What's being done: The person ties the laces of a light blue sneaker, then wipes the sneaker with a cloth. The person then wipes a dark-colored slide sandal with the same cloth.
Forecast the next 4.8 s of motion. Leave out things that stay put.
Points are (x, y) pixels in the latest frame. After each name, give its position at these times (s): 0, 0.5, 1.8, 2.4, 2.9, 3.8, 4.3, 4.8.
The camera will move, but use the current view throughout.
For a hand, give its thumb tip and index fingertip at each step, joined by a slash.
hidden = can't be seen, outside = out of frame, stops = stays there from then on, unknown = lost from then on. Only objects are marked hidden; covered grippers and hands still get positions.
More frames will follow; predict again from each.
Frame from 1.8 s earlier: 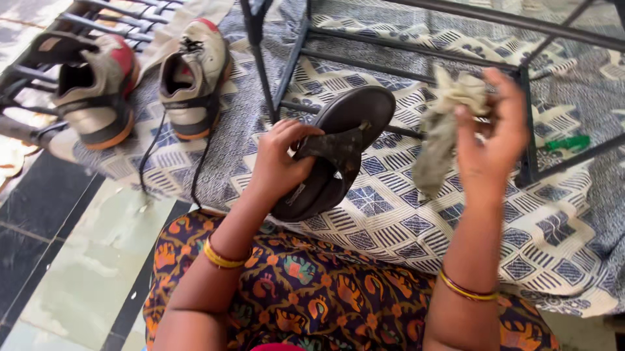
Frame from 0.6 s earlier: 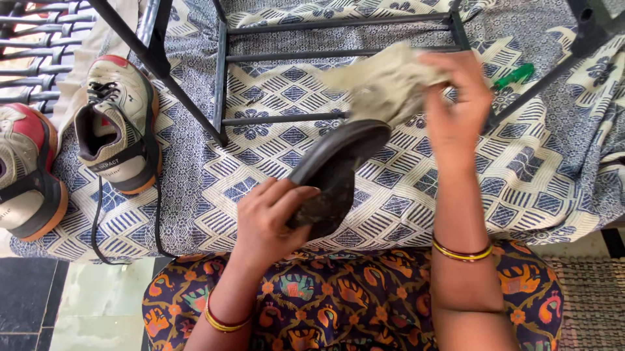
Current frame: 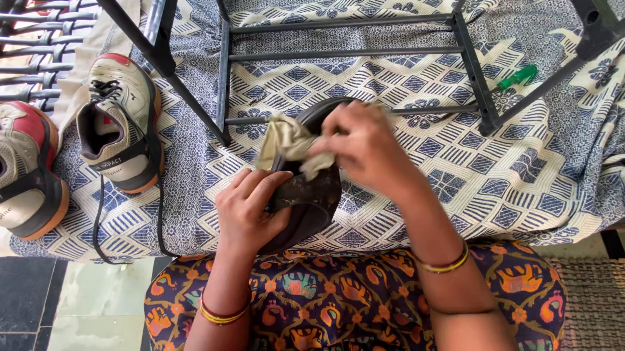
black slide sandal: (308, 185) (307, 182) (294, 173) (304, 173) (333, 175) (326, 194) (325, 193) (304, 178)
beige wiping cloth: (298, 144) (294, 144) (307, 154) (363, 136) (376, 147) (341, 119) (305, 149) (357, 140)
left hand: (284, 204)/(284, 174) (284, 200)/(282, 173) (277, 189)/(270, 171) (286, 199)/(280, 178) (334, 223)/(337, 200) (315, 217)/(310, 195) (309, 215)/(309, 191) (275, 193)/(275, 175)
right hand: (333, 146)/(317, 147) (322, 148)/(315, 149) (307, 169)/(307, 157) (355, 110)/(362, 103) (359, 108)/(365, 96) (296, 179)/(309, 170) (307, 158)/(316, 153) (348, 105)/(345, 96)

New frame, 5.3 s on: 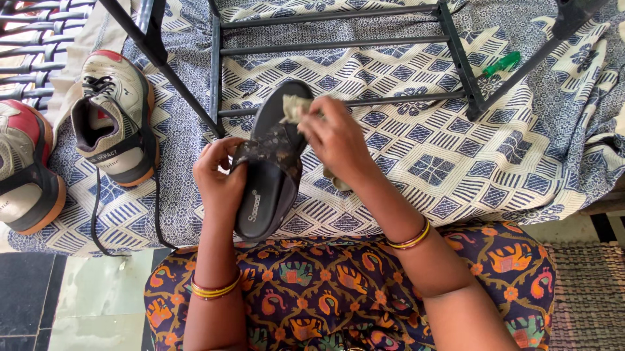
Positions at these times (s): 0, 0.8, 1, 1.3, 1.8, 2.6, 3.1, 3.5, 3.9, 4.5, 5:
black slide sandal: (273, 161) (260, 159) (248, 151) (275, 159) (248, 141) (306, 196) (286, 174) (289, 162) (286, 158) stops
beige wiping cloth: (305, 117) (302, 123) (270, 165) (327, 152) (277, 146) (376, 163) (323, 122) (358, 171) (336, 128) (317, 130) (303, 127)
left hand: (244, 158)/(244, 142) (225, 160)/(228, 138) (213, 162)/(214, 138) (238, 165)/(239, 143) (219, 160)/(215, 135) (275, 191)/(290, 169) (259, 176)/(266, 150) (254, 175)/(257, 150) (254, 171)/(252, 149) (256, 179)/(258, 152) (257, 173)/(255, 153)
right hand: (301, 129)/(303, 119) (296, 134)/(295, 124) (272, 172)/(271, 164) (317, 129)/(312, 121) (278, 157)/(281, 150) (342, 117)/(344, 109) (314, 134)/(298, 116) (342, 106)/(335, 91) (325, 110)/(321, 92) (311, 137)/(311, 134) (304, 136)/(310, 134)

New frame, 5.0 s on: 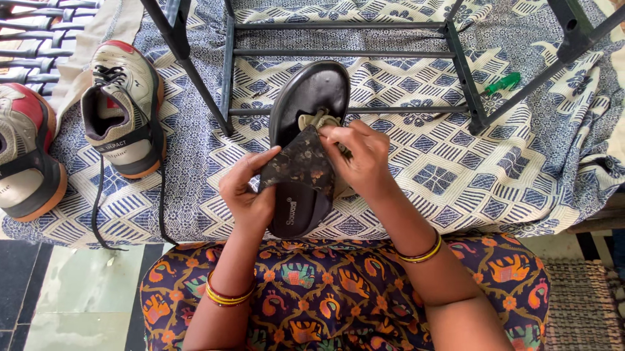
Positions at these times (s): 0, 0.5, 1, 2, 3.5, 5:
black slide sandal: (303, 153) (290, 152) (326, 188) (311, 194) (310, 181) (314, 187)
beige wiping cloth: (322, 127) (342, 153) (377, 176) (295, 150) (318, 150) (367, 153)
left hand: (273, 169)/(273, 148) (259, 157)/(261, 134) (281, 206)/(276, 183) (296, 187)/(291, 163) (289, 180)/(291, 164) (315, 172)/(327, 146)
right hand: (322, 135)/(329, 133) (338, 120)/(342, 118) (304, 167)/(299, 163) (302, 150)/(299, 142) (319, 159)/(311, 146) (382, 135)/(375, 114)

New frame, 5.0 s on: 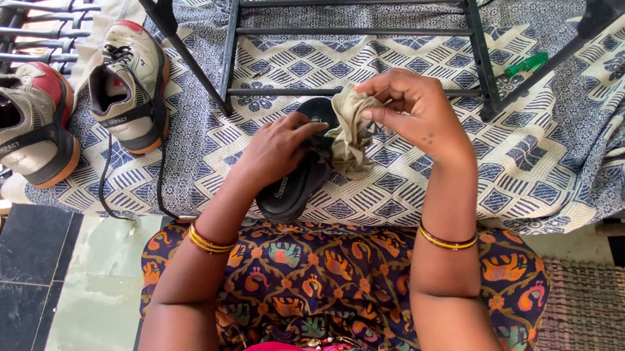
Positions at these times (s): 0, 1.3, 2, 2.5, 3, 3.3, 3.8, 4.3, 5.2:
black slide sandal: (303, 166) (269, 142) (274, 146) (279, 147) (278, 148) (280, 148) (291, 156) (284, 156) (281, 157)
beige wiping cloth: (352, 132) (270, 171) (290, 173) (296, 182) (297, 171) (301, 170) (249, 137) (293, 180) (302, 186)
left hand: (304, 151)/(318, 124) (251, 121)/(256, 104) (252, 126)/(261, 111) (251, 129)/(264, 114) (252, 128)/(266, 113) (255, 132)/(266, 116) (260, 135)/(275, 115) (259, 135)/(277, 117) (250, 136)/(267, 116)
right hand: (369, 112)/(362, 90) (279, 178)/(268, 175) (270, 202)/(260, 202) (283, 197)/(267, 199) (273, 190)/(270, 187) (274, 232)/(259, 234) (268, 154)/(253, 141) (301, 168)/(290, 167) (314, 196)/(302, 196)

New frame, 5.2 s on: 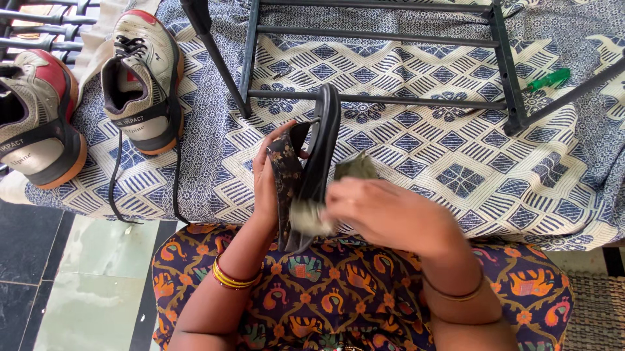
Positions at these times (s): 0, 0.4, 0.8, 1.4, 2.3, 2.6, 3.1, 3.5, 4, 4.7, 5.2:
black slide sandal: (307, 168) (315, 177) (298, 168) (304, 167) (308, 169) (312, 171) (268, 147) (275, 145) (378, 152) (371, 151) (366, 166)
beige wiping cloth: (330, 200) (356, 126) (338, 166) (320, 147) (333, 136) (328, 142) (323, 192) (355, 192) (552, 146) (548, 129) (500, 148)
left hand: (276, 146)/(292, 124) (290, 158)/(308, 136) (270, 144)/(280, 121) (275, 146)/(289, 123) (282, 151)/(296, 132) (280, 155)/(298, 135) (222, 147)/(236, 115) (246, 139)/(256, 106) (375, 138)/(398, 134) (370, 129)/(372, 131) (358, 156)/(361, 145)
right hand: (344, 211)/(330, 210) (371, 111)/(360, 91) (330, 189)/(318, 177) (332, 144)/(318, 127) (343, 130)/(326, 124) (336, 142)/(326, 134) (302, 249)/(299, 244) (403, 189)/(371, 169) (607, 139)/(618, 112) (601, 119)/outside (573, 108)/(584, 79)

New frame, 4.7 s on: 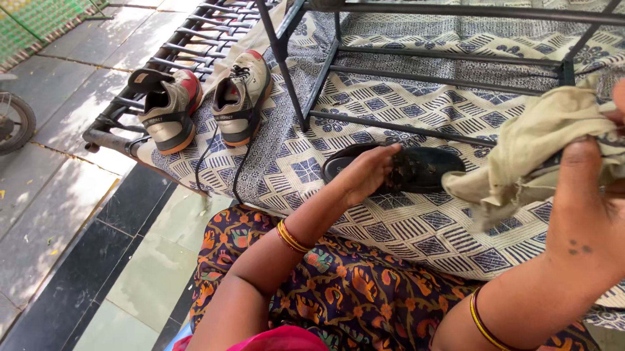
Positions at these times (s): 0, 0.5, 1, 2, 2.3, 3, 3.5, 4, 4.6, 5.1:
black slide sandal: (398, 169) (377, 169) (351, 190) (351, 193) (353, 196) (353, 194) (348, 193) (340, 185) (345, 189) (349, 192)
beige wiping cloth: (532, 151) (487, 164) (387, 127) (369, 161) (348, 175) (368, 168) (349, 162) (345, 210) (361, 215) (362, 191)
left hand: (399, 147)/(405, 152) (370, 158)/(378, 152) (341, 161)/(346, 169) (308, 146)/(352, 175) (316, 148)/(351, 175) (317, 144)/(350, 175) (326, 143)/(341, 163) (340, 145)/(343, 154) (345, 150)/(344, 166) (346, 149)/(346, 165)
right hand: (580, 145)/(607, 121) (553, 133)/(565, 108) (399, 118)/(394, 108) (335, 205)/(326, 199) (356, 185)/(343, 182) (337, 215)/(327, 213) (360, 173)/(354, 161) (340, 249)/(325, 235) (363, 256)/(359, 260) (375, 193)/(366, 192)

